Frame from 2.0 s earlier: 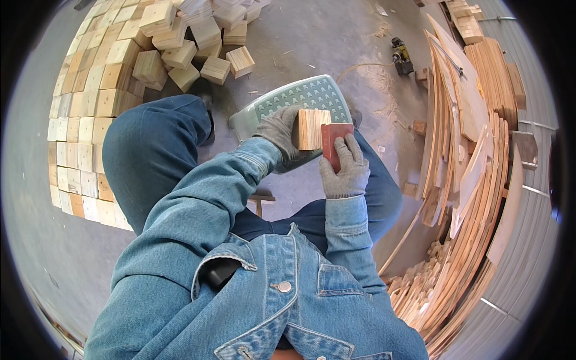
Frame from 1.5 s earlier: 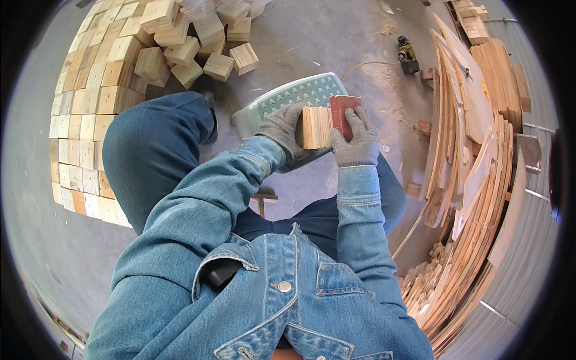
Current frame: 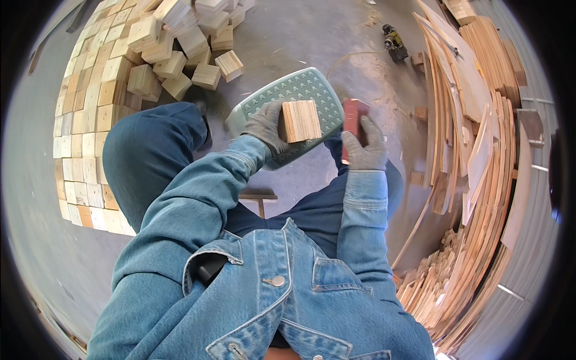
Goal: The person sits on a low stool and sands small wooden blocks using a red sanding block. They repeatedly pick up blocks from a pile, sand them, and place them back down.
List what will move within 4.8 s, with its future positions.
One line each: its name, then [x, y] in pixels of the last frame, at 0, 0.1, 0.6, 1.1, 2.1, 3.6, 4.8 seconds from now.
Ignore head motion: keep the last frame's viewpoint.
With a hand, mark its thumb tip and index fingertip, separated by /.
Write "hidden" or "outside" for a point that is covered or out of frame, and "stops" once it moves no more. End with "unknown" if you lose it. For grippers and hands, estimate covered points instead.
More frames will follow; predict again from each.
small wooden block: [301, 121] [300, 121] [292, 118] [288, 117] [291, 115] [294, 120] [302, 118]
red sanding block: [353, 128] [340, 123] [327, 114] [330, 112] [320, 115] [303, 89] [309, 147]
left hand: [298, 144]/[286, 102] [299, 144]/[286, 102] [296, 140]/[286, 104] [291, 146]/[274, 97] [284, 139]/[276, 95] [304, 139]/[294, 105] [306, 134]/[295, 109]
right hand: [343, 135]/[360, 118] [330, 134]/[347, 115] [317, 132]/[334, 109] [321, 127]/[337, 109] [312, 132]/[326, 113] [292, 105]/[304, 84] [297, 166]/[305, 140]

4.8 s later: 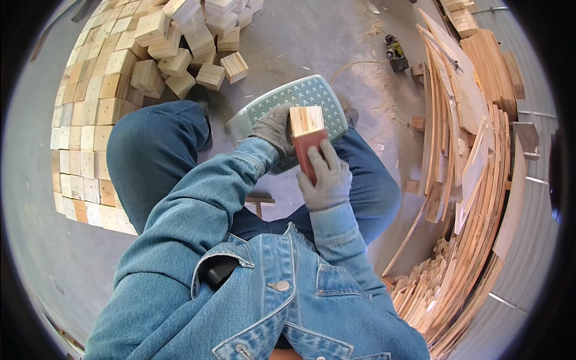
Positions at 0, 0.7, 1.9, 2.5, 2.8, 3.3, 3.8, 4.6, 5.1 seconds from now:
red sanding block: [312, 153] [310, 123] [319, 154] [322, 131] [321, 153] [328, 100] [323, 147] [321, 154] [321, 101]
right hand: [300, 171]/[309, 146] [300, 143]/[312, 118] [309, 173]/[321, 148] [311, 150]/[325, 126] [311, 173]/[323, 148] [316, 120]/[330, 98] [313, 165]/[325, 139] [311, 173]/[322, 148] [312, 118]/[324, 96]

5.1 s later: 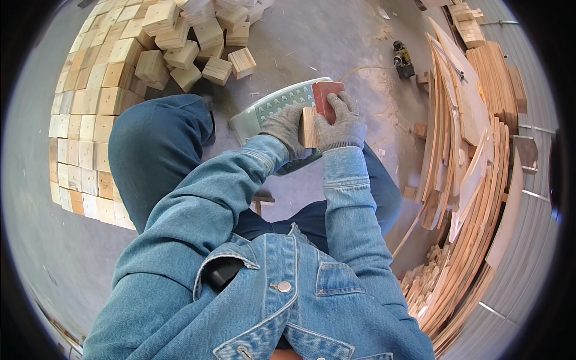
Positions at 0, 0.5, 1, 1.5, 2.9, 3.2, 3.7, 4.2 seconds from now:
red sanding block: [328, 103] [324, 158] [324, 104] [319, 158] [326, 111] [328, 125] [326, 144] [343, 124]
right hand: [319, 120]/[332, 98] [311, 179]/[324, 153] [313, 119]/[326, 100] [309, 178]/[320, 153] [315, 129]/[328, 107] [315, 145]/[329, 122] [316, 162]/[329, 138] [332, 133]/[348, 116]

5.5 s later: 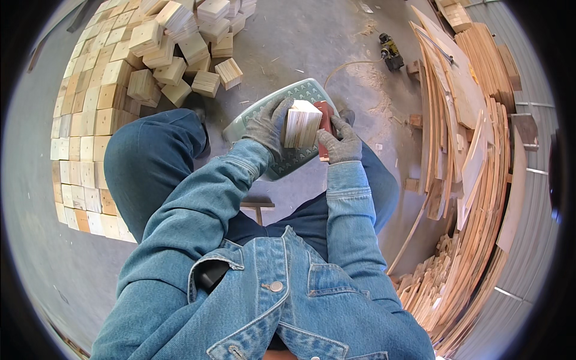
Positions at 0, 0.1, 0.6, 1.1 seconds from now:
left hand: [287, 140]/[287, 100] [294, 150]/[288, 101] [296, 141]/[281, 102] [297, 141]/[283, 104]
right hand: [317, 134]/[330, 119] [317, 135]/[331, 119] [317, 141]/[331, 124] [320, 145]/[334, 128]

